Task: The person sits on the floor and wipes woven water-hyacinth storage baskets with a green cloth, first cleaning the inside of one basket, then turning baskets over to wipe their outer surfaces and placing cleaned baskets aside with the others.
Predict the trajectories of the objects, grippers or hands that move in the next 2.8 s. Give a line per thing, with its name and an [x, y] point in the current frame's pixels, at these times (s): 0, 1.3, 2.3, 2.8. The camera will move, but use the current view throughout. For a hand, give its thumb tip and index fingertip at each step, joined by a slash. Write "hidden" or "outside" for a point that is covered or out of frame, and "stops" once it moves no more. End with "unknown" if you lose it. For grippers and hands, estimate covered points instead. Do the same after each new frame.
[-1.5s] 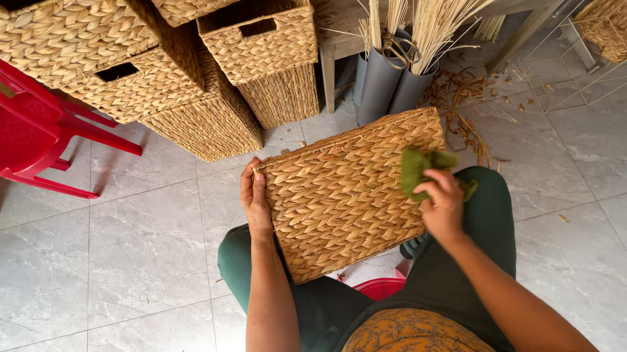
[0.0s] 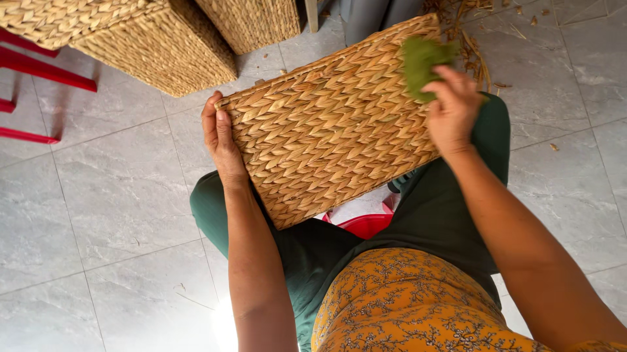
green cloth: [427, 65] [343, 85] [313, 131] [393, 109]
right hand: [429, 99]/[418, 94] [346, 117]/[334, 118] [325, 163]/[310, 165] [409, 133]/[398, 136]

